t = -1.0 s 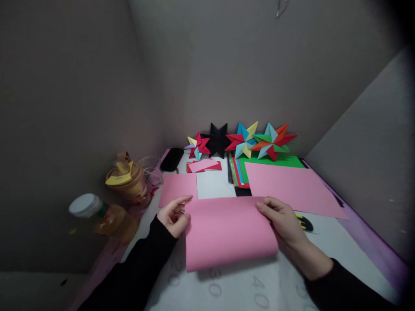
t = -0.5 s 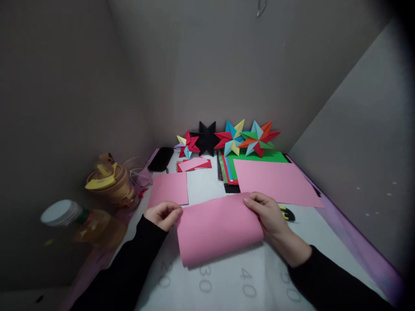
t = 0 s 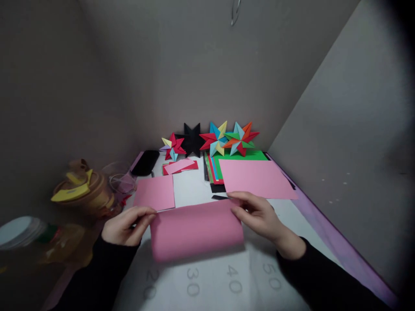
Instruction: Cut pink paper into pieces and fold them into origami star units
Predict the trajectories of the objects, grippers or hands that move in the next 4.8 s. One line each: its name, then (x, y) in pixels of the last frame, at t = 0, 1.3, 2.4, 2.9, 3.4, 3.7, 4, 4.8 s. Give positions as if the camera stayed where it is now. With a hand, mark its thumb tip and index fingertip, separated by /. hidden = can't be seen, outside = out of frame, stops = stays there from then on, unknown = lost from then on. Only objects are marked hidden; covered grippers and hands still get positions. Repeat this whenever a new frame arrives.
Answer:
pink paper sheet: (197, 232) (195, 232) (202, 253) (202, 252) (201, 260) (202, 251) (204, 251) (205, 256)
left hand: (151, 214)/(155, 214) (149, 219)/(153, 218) (162, 221)/(162, 219) (169, 229)/(170, 231) unknown
right hand: (234, 206)/(227, 195) (234, 205)/(229, 203) (225, 209)/(223, 209) (223, 215)/(218, 217) (208, 232)/(199, 231) outside/(200, 276) outside/(184, 299) (251, 310)/(241, 276)

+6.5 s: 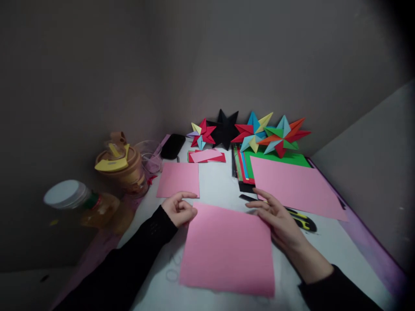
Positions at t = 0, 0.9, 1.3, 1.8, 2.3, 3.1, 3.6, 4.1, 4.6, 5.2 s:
pink paper sheet: (228, 247) (232, 269) (234, 274) (232, 266) (227, 236) (230, 242) (229, 244) (219, 249) (219, 262) (219, 262)
left hand: (198, 210)/(196, 199) (210, 226)/(201, 230) (211, 232)/(203, 233) (206, 214)/(206, 216) (211, 214)/(202, 204) (213, 219)/(205, 206) (212, 218)/(202, 204) (203, 212)/(198, 192) (216, 240)/(220, 217) (196, 252)/(190, 214)
right hand: (257, 209)/(253, 192) (222, 232)/(212, 218) (222, 235)/(209, 222) (225, 221)/(215, 209) (238, 199)/(234, 186) (245, 201)/(239, 187) (245, 201)/(240, 194) (234, 203)/(236, 200) (233, 208)/(229, 207) (233, 208)/(230, 206)

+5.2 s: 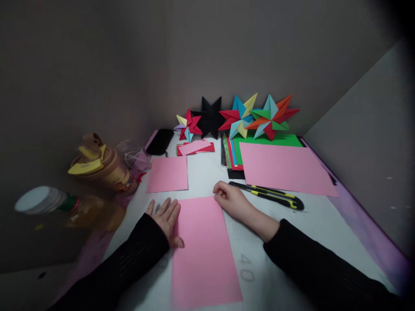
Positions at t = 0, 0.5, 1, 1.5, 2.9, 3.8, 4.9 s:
pink paper sheet: (202, 245) (202, 245) (202, 245) (202, 245) (202, 245) (196, 182) hidden
black and yellow utility knife: (271, 195) (271, 195) (271, 195) (271, 195) (271, 195) (271, 195) (258, 189)
left hand: (185, 240)/(180, 206) (180, 224)/(183, 207) (178, 258)/(182, 211) (176, 265)/(188, 238) (181, 207)/(179, 209) (172, 177)/(167, 184) unknown
right hand: (219, 197)/(216, 195) (219, 197)/(216, 195) (219, 198)/(217, 196) (220, 199)/(216, 196) (220, 197)/(216, 193) (227, 174)/(230, 177) (262, 191)/(260, 188)

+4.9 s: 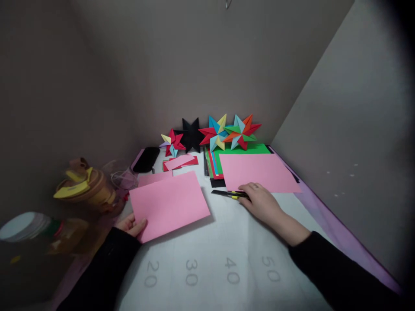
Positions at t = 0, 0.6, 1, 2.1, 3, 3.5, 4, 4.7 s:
pink paper sheet: hidden (177, 214) (176, 212) (176, 212) (176, 212) (176, 212) (175, 216) (188, 225)
black and yellow utility knife: (239, 195) (238, 208) (238, 210) (227, 218) (227, 224) (225, 228) (226, 223) (234, 213)
right hand: (239, 197)/(238, 193) (247, 208)/(236, 201) (246, 211)/(234, 204) (237, 219)/(221, 213) (241, 225)/(225, 218) (238, 230)/(221, 221) (239, 225)/(222, 217) (244, 214)/(230, 207)

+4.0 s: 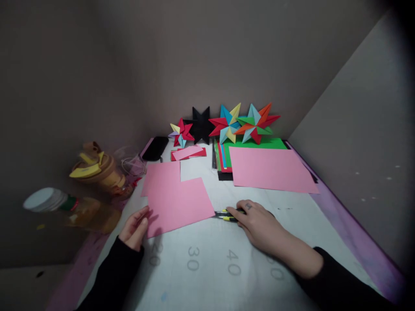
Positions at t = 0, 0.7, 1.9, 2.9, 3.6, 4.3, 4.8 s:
pink paper sheet: (180, 205) (192, 214) (196, 214) (197, 213) (195, 212) (190, 217) (201, 193)
black and yellow utility knife: (230, 216) (241, 207) (235, 212) (221, 224) (190, 264) (268, 200) (268, 200)
left hand: (146, 217)/(147, 208) (197, 205)/(205, 193) (194, 205)/(206, 192) (196, 206)/(206, 193) (195, 205)/(204, 193) (186, 196)/(178, 199) (190, 191)/(184, 174)
right hand: (244, 219)/(227, 210) (250, 209)/(236, 201) (248, 215)/(232, 208) (236, 225)/(219, 217) (212, 255)/(191, 249) (230, 207)/(227, 188) (218, 212)/(224, 187)

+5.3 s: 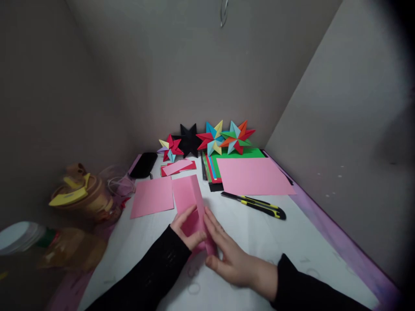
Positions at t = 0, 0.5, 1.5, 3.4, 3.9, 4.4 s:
pink paper sheet: (193, 212) (198, 213) (214, 227) hidden hidden (181, 221)
left hand: (206, 231)/(194, 206) (202, 229)/(192, 204) (196, 213)/(199, 212) unknown
right hand: (206, 264)/(206, 217) (219, 254)/(211, 208) (223, 220)/(218, 217) (172, 174)/(173, 171) unknown

